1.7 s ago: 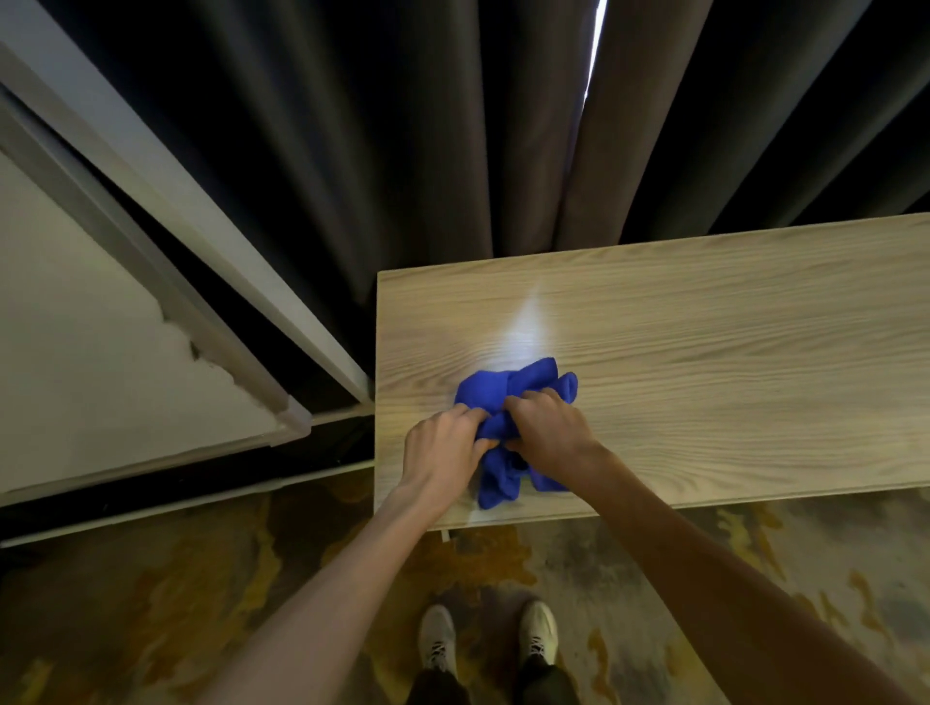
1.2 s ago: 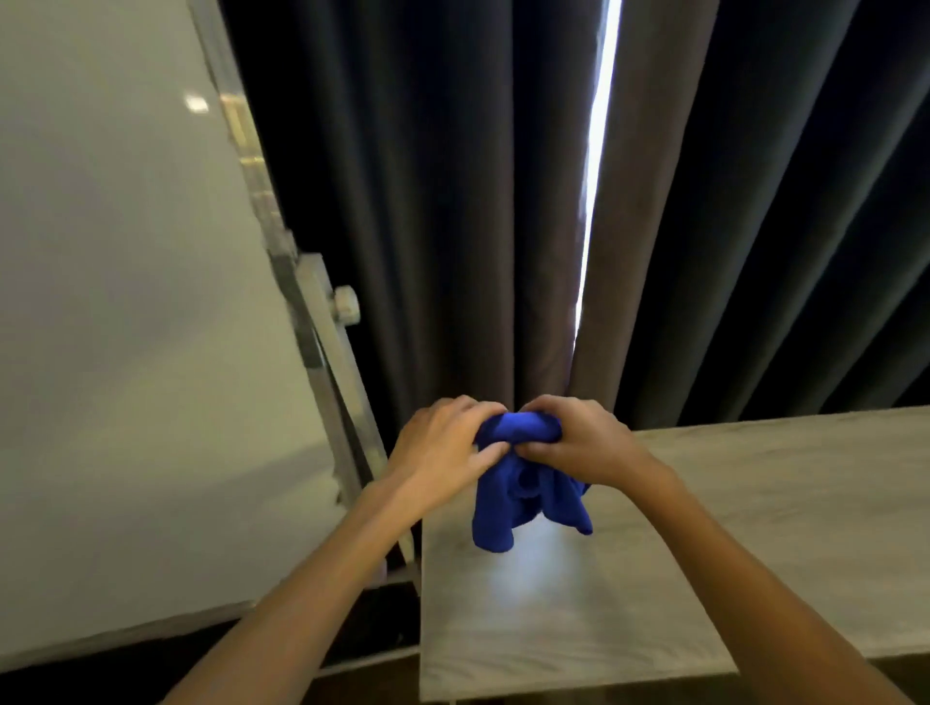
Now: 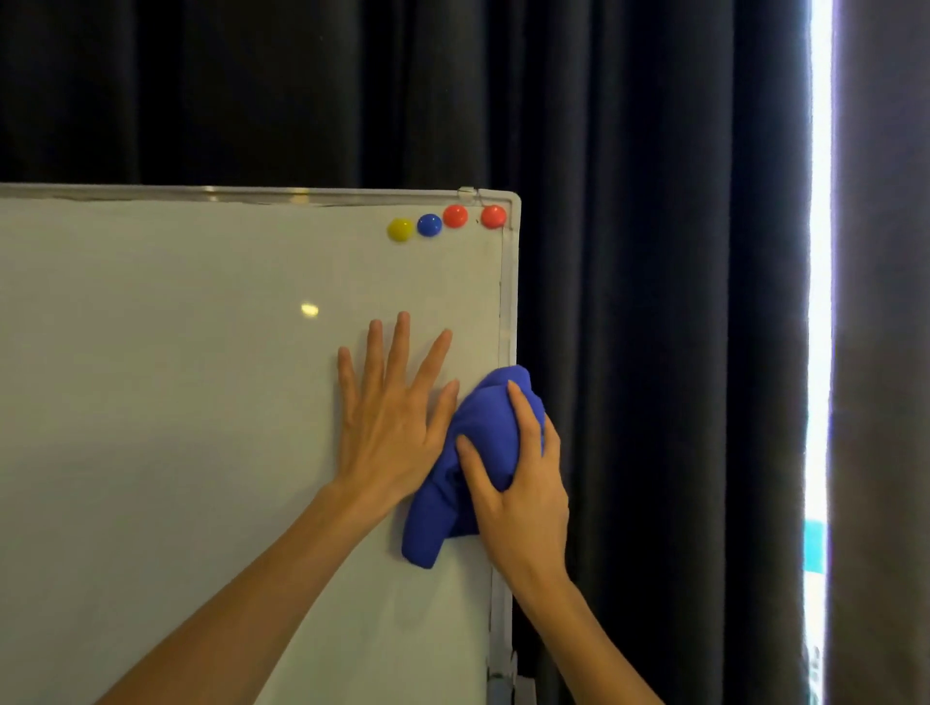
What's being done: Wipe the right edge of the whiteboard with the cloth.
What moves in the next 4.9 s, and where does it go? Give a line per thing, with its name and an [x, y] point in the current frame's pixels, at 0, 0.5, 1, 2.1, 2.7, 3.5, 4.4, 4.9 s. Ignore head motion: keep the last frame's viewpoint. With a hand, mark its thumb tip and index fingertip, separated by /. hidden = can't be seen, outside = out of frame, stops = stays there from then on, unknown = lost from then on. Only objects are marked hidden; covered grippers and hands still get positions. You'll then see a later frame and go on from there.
blue cloth: [482, 448] [483, 318] [457, 371] [469, 305] [459, 479] [450, 565] [490, 594] outside
left hand: [450, 386]/[438, 331] [459, 346]/[434, 275] [459, 348]/[431, 284] [460, 357]/[433, 286] [442, 378]/[433, 323] [440, 518]/[433, 452] [437, 549]/[430, 479] [458, 643]/[431, 545]
right hand: [465, 443]/[520, 385] [495, 296]/[526, 254] [445, 356]/[502, 307] [456, 280]/[519, 242] [456, 471]/[506, 411] [470, 546]/[507, 474] [480, 585]/[505, 491] outside

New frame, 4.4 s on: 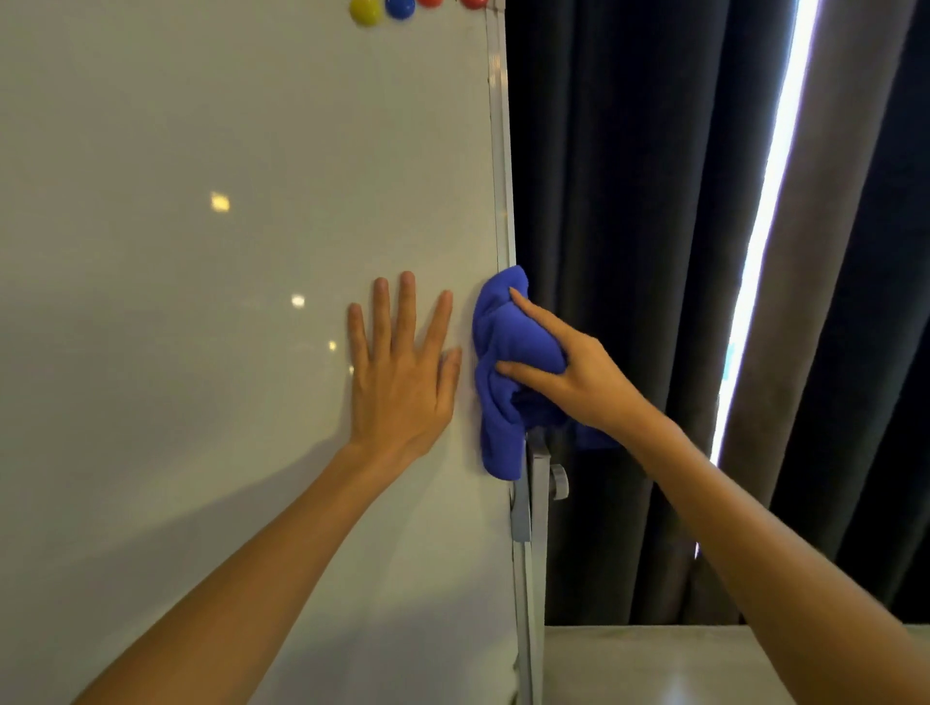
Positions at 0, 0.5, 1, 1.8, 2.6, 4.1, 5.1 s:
blue cloth: [516, 363] [557, 488] [528, 538] [523, 555] [532, 576] [516, 667] outside
left hand: [453, 346]/[436, 289] [483, 412]/[447, 345] [493, 471]/[460, 401] [490, 530]/[461, 453] [492, 582]/[468, 507] [477, 668]/[470, 585] [415, 702]/[443, 631]
right hand: [500, 365]/[511, 289] [568, 483]/[581, 440] [557, 505]/[585, 462] [547, 517]/[573, 484] [556, 530]/[555, 504] [512, 651]/[554, 608] outside

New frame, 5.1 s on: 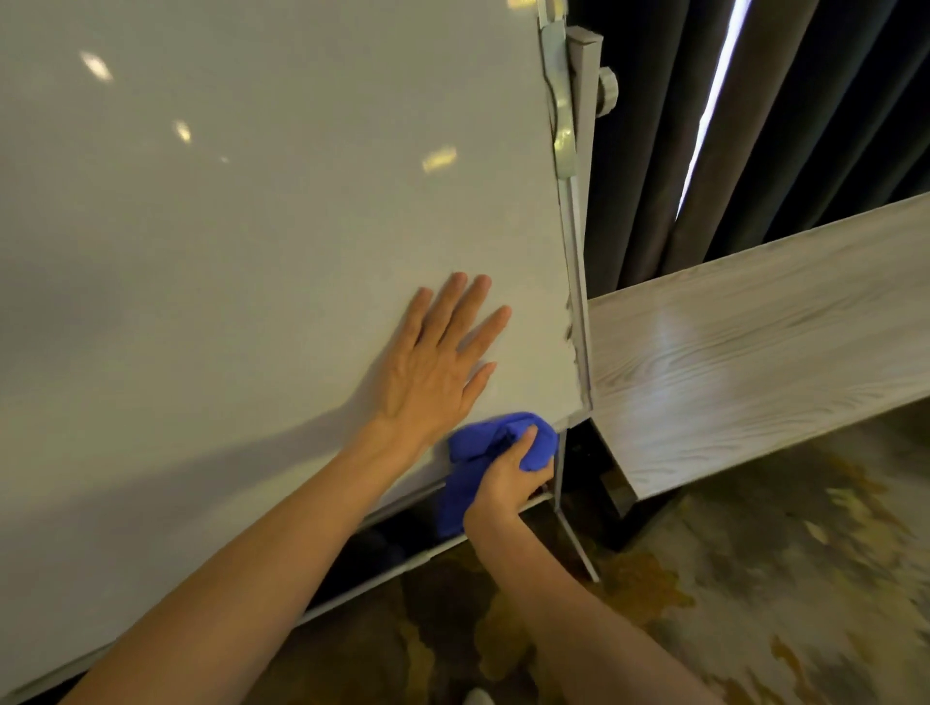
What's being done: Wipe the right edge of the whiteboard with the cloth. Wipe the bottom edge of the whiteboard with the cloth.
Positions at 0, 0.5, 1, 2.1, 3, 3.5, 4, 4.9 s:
blue cloth: [491, 454] [559, 414] [493, 449] [452, 471] [284, 547] [326, 521] [294, 544] [170, 605]
left hand: [495, 358]/[506, 296] [487, 372]/[495, 306] [482, 368]/[496, 308] [365, 428]/[374, 376] [202, 513]/[192, 461] [143, 524]/[113, 464] [142, 525]/[118, 465] outside
right hand: [532, 428]/[535, 430] [567, 373]/[622, 400] [523, 413]/[550, 432] [463, 438]/[496, 450] [282, 522]/[353, 538] [323, 492]/[393, 523] [303, 514]/[361, 530] [179, 586]/[232, 593]

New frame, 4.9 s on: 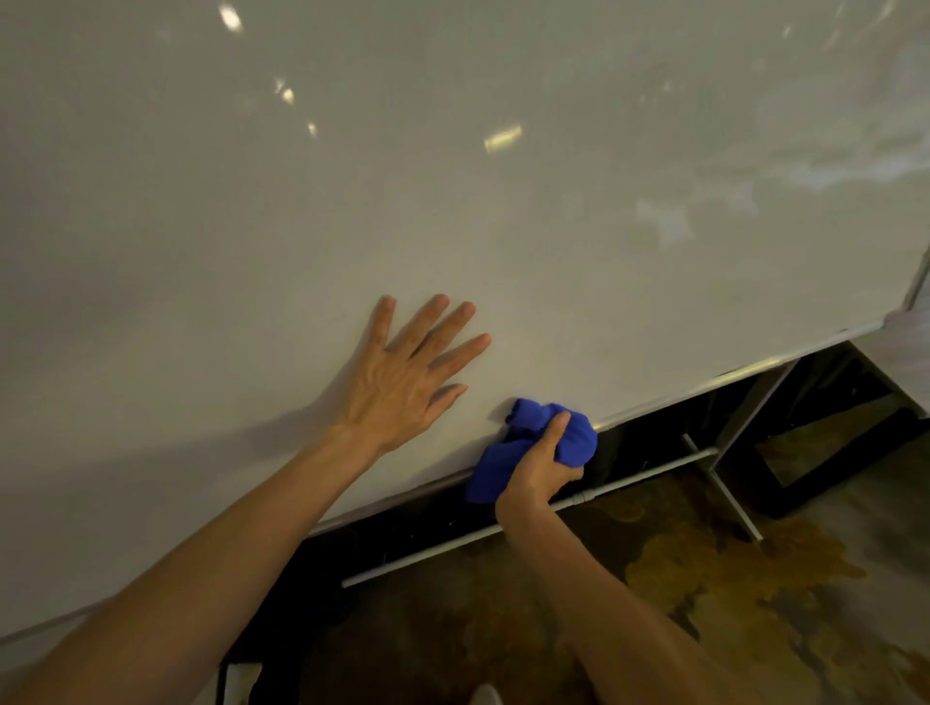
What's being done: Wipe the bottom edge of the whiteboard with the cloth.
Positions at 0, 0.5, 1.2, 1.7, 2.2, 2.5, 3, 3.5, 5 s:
blue cloth: [532, 442] [452, 464] [416, 475] [426, 477] [324, 519] [262, 544] [272, 534] [264, 548] [85, 659]
left hand: [466, 384]/[487, 329] [381, 417]/[397, 363] [345, 430]/[361, 376] [343, 435]/[358, 382] [270, 464]/[289, 415] [205, 485]/[217, 438] [136, 517]/[142, 466] [129, 519]/[130, 471] outside
right hand: [563, 418]/[572, 443] [476, 442]/[506, 466] [446, 453]/[464, 478] [453, 453]/[469, 472] [351, 494]/[369, 504] [281, 520]/[307, 530] [284, 514]/[318, 522] [281, 530]/[296, 529] [30, 675]/[93, 651]

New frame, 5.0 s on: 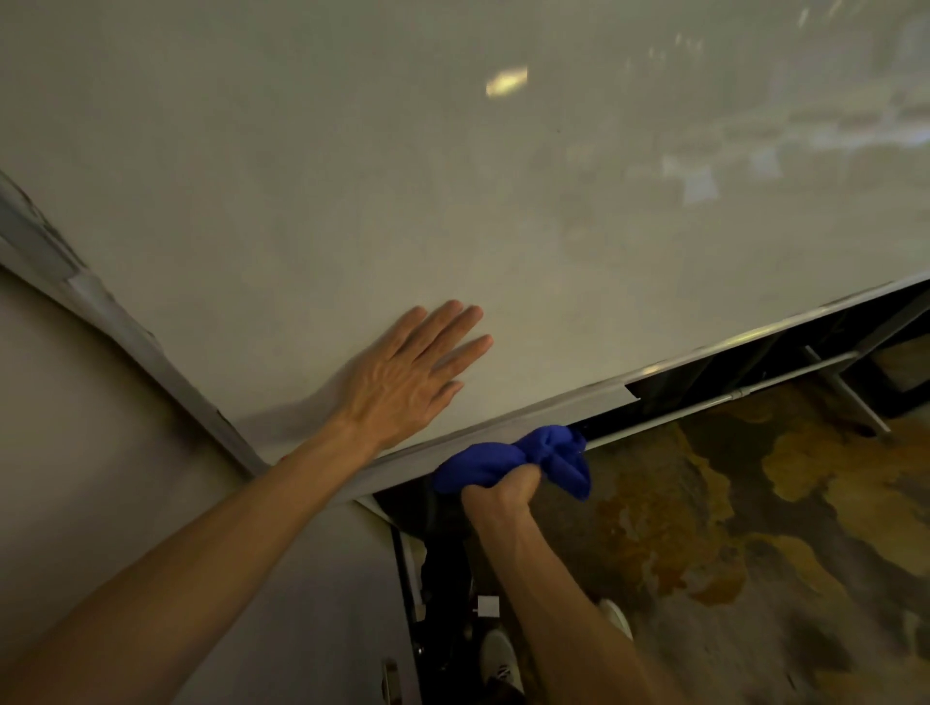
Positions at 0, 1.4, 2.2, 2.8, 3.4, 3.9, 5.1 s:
blue cloth: [520, 459] [420, 492] [500, 467] [579, 395] [407, 450] [492, 423] [536, 406]
left hand: [465, 378]/[491, 327] [394, 399]/[415, 351] [371, 394]/[387, 345] [369, 396]/[386, 348] [371, 398]/[388, 349] stops
right hand: [483, 470]/[508, 459] [436, 464]/[397, 461] [501, 447]/[470, 440] [512, 429]/[548, 374] [343, 491]/[365, 458] [453, 442]/[466, 448] [478, 431]/[506, 421]

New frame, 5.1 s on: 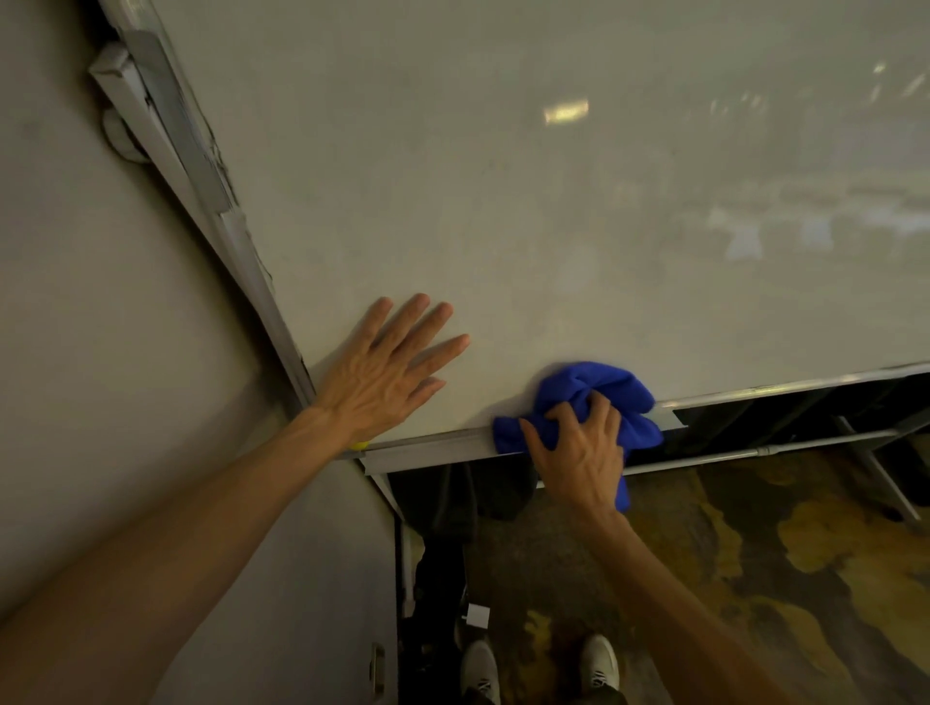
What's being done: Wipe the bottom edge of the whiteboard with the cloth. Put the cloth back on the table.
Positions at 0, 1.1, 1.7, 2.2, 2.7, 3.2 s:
blue cloth: [587, 411] [669, 400] outside outside outside outside
left hand: [445, 375]/[467, 325] [569, 391]/[602, 355] outside outside outside outside
right hand: [526, 426]/[555, 421] [625, 422]/[641, 402] outside outside outside outside

